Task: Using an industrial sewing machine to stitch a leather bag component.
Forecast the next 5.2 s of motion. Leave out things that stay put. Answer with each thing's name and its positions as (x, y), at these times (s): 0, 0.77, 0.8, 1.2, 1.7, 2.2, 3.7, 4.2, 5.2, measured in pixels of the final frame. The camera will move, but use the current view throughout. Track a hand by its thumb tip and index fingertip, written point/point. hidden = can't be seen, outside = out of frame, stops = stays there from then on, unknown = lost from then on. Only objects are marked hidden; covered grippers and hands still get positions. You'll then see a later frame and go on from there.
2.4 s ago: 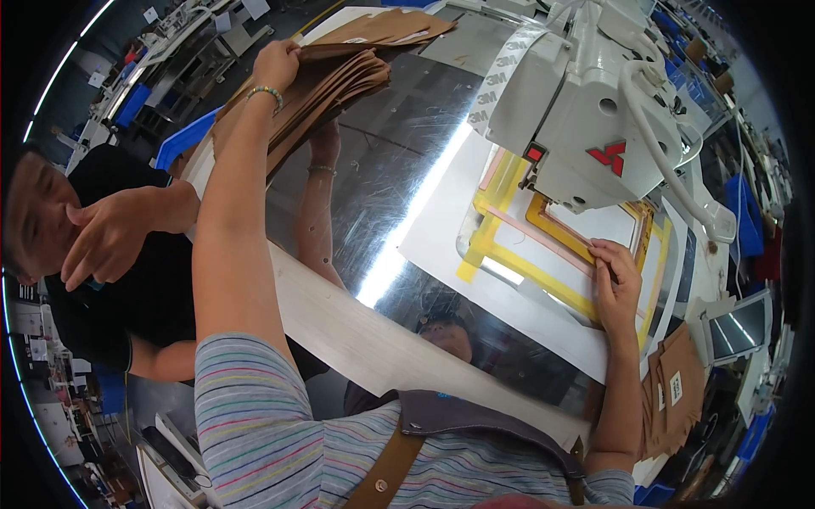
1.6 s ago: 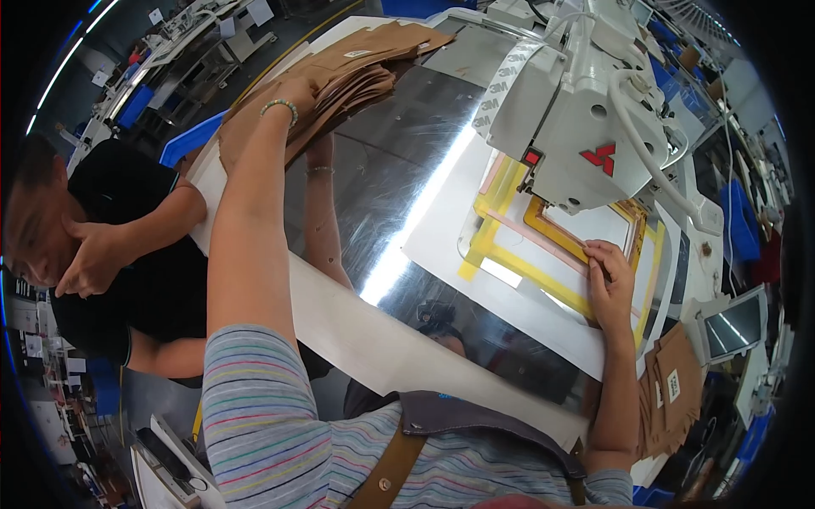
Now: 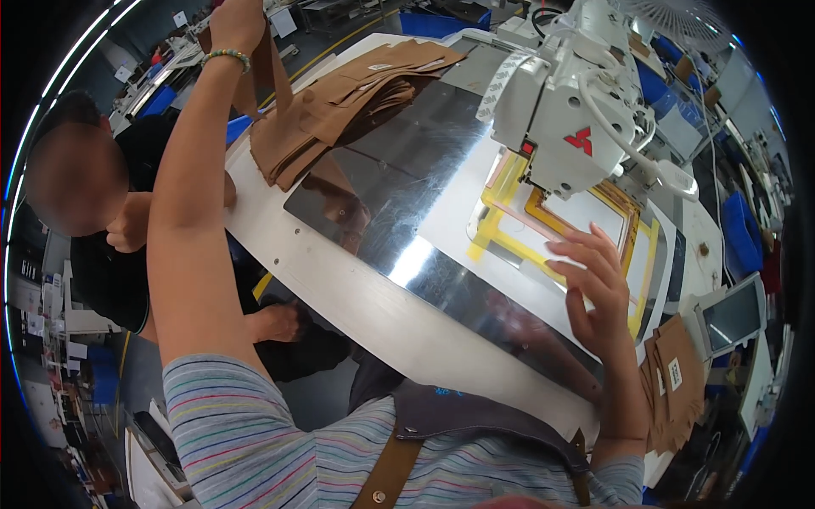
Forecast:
large brown fabric panel: (265, 66) (379, 257) (379, 261) (363, 277) (398, 111) (439, 170) (586, 218) (582, 219) (579, 217)
left hand: (250, 9)/(249, 9) (389, 170)/(376, 150) (395, 186)/(380, 165) (314, 224)/(291, 214) (278, 93)/(288, 79) (338, 183)/(347, 173) (483, 213)/(496, 193) (482, 215)/(498, 194) (479, 223)/(490, 196)
right hand: (572, 283)/(555, 272) (436, 310)/(469, 237) (432, 307)/(464, 240) (488, 302)/(478, 292) (486, 179)/(474, 147) (504, 236)/(503, 229) (612, 310)/(627, 292) stops

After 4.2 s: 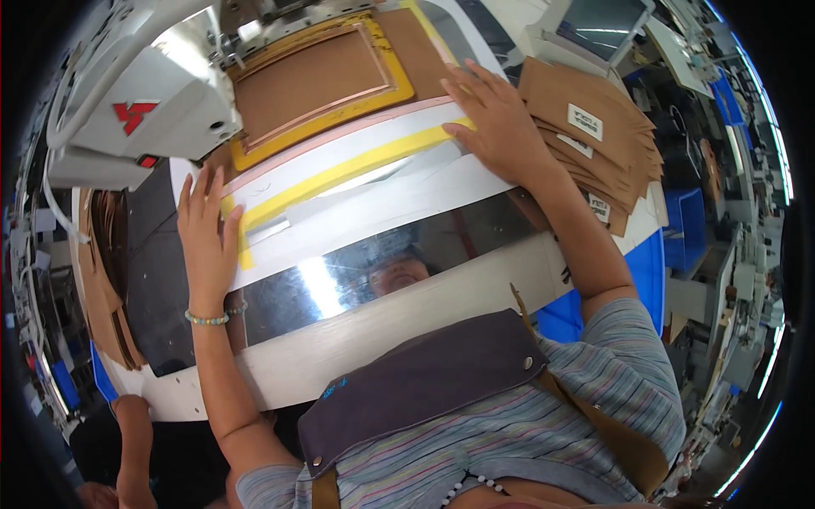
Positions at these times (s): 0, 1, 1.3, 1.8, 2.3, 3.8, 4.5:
brown pocket piece with white label: (583, 112) (583, 112) (583, 112) (569, 90) (299, 89) (295, 94) (298, 96)
left hand: (235, 206)/(227, 173) (241, 214)/(224, 184) (219, 210)/(208, 180) (203, 206)/(194, 178) (232, 150)/(233, 137) (246, 118)/(247, 96) (244, 123)/(247, 99)
right hand: (448, 127)/(450, 88) (454, 126)/(448, 91) (485, 104)/(482, 65) (570, 86)/(582, 87) (308, 75)/(301, 76) (289, 91)/(279, 94) (289, 103)/(276, 105)

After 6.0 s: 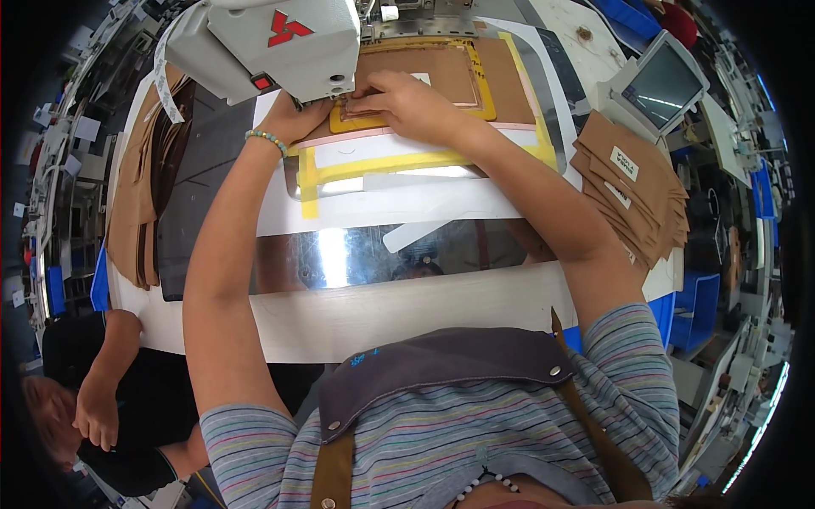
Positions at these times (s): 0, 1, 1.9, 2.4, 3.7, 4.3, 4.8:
brown pocket piece with white label: (414, 79) (413, 77) (409, 74) (411, 74) (412, 133) stops
left hand: (330, 101)/(329, 82) (321, 91)/(331, 74) (311, 103)/(317, 76) (319, 103)/(324, 77) (292, 143)/(305, 125) (360, 164)/(380, 138) (369, 167)/(379, 135)
right hand: (378, 112)/(348, 113) (369, 114)/(351, 110) (371, 108)/(350, 105) (372, 111)/(351, 107) (379, 122)/(355, 114) (491, 134)/(471, 112) (482, 135)/(463, 109)

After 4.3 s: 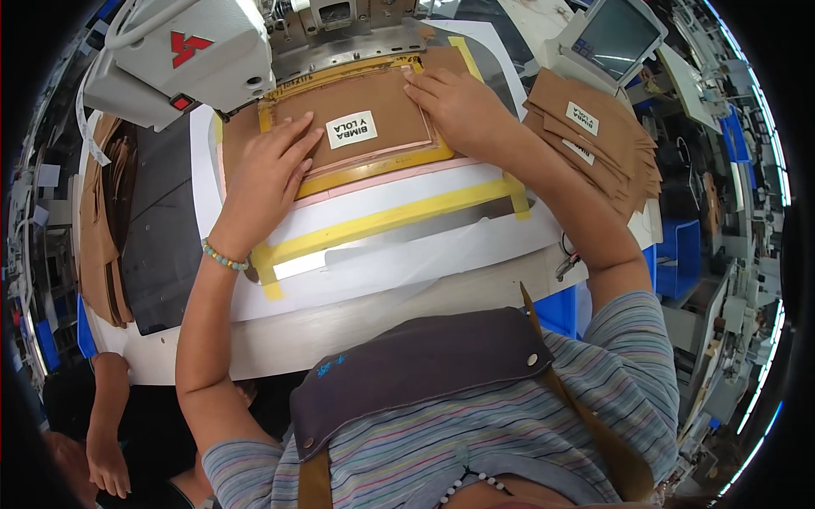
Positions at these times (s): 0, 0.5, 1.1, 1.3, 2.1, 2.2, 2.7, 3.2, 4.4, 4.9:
left hand: (300, 162)/(316, 132) (311, 164)/(316, 129) (325, 156)/(322, 118) (323, 155)/(320, 117) (330, 158)/(324, 123) (329, 158)/(324, 122) (324, 157)/(318, 121) (304, 154)/(302, 123) (272, 195)/(283, 161) (272, 205)/(287, 165)
right hand: (434, 108)/(409, 89) (424, 110)/(400, 87) (431, 110)/(407, 90) (425, 108)/(403, 89) (394, 109)/(368, 95) (388, 110)/(363, 97) (359, 117)/(336, 105) (331, 125)/(309, 113) (329, 190)/(294, 180) (326, 190)/(297, 178)

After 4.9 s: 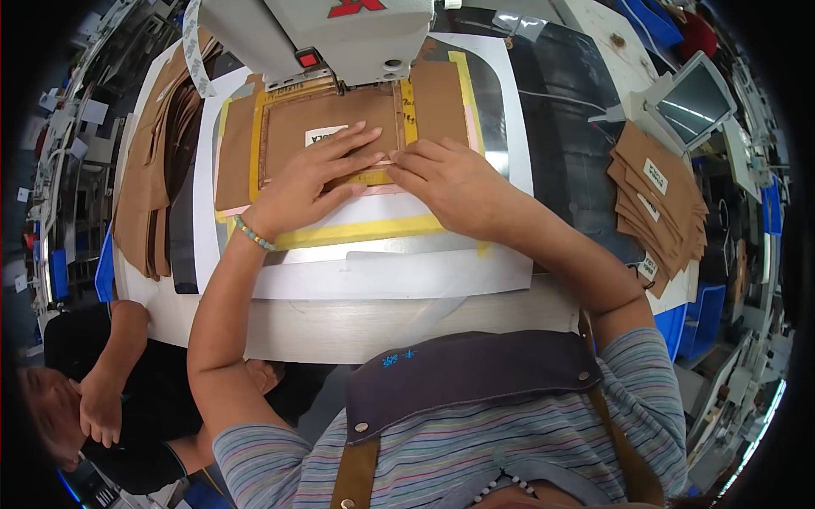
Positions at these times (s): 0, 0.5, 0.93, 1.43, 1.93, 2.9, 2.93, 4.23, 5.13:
large brown fabric panel: (336, 132) (336, 132) (336, 132) (336, 132) (336, 132) (336, 132) (336, 132) (455, 71) (348, 127)
brown pocket piece with white label: (331, 127) (331, 127) (331, 127) (331, 127) (331, 127) (331, 127) (331, 127) (464, 71) (363, 131)
left hand: (361, 192)/(385, 155) (361, 163)/(380, 136) (361, 135)/(378, 113) (349, 109)/(363, 96) (253, 134)/(263, 113) (235, 174)/(239, 155) (238, 173)/(243, 154) (314, 125)/(314, 95) (253, 216)/(251, 213)
right hand: (420, 190)/(394, 171) (422, 173)/(404, 163) (419, 177)/(404, 170) (410, 181)/(396, 176) (609, 106)/(607, 103) (700, 118)/(697, 136) (699, 115)/(695, 133) (544, 145)/(539, 131) (552, 145)/(552, 124)

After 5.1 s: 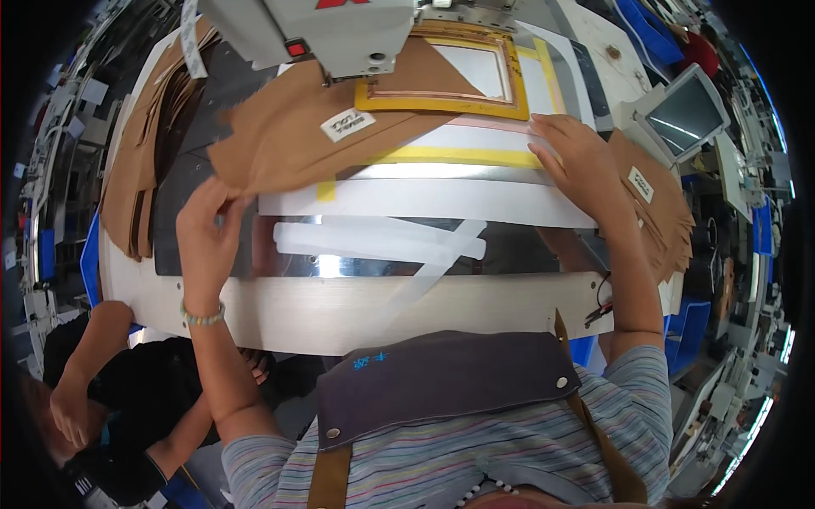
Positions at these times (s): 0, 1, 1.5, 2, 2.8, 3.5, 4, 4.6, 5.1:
large brown fabric panel: (334, 117) (290, 196) (266, 207) (277, 212) (276, 212) (230, 234) (150, 316) stops
brown pocket piece with white label: (344, 117) (314, 171) (287, 204) (293, 207) (287, 211) (230, 256) (137, 326) stops
wide translucent backing strip: (377, 239) (377, 239) (377, 239) (377, 239) (377, 239) (377, 239) (377, 239) (305, 235) (308, 219)
narrow translucent backing strip: (427, 274) (427, 274) (427, 274) (427, 274) (427, 274) (427, 274) (427, 274) (423, 279) (457, 244)
left hand: (236, 201)/(235, 197) (237, 254)/(201, 228) (174, 254)/(188, 235) (233, 255)/(224, 240) (199, 293)/(191, 279) (171, 313)/(158, 315) (294, 283)/(265, 254) (351, 262)/(316, 199) (352, 244)/(321, 187)
right hand: (536, 148)/(538, 127) (374, 188)/(343, 170) (373, 217)/(348, 203) (369, 220)/(342, 206) (364, 214)/(346, 200) (372, 167)/(366, 159) (380, 215)/(350, 187) (444, 293)/(401, 281) (442, 292)/(416, 289)

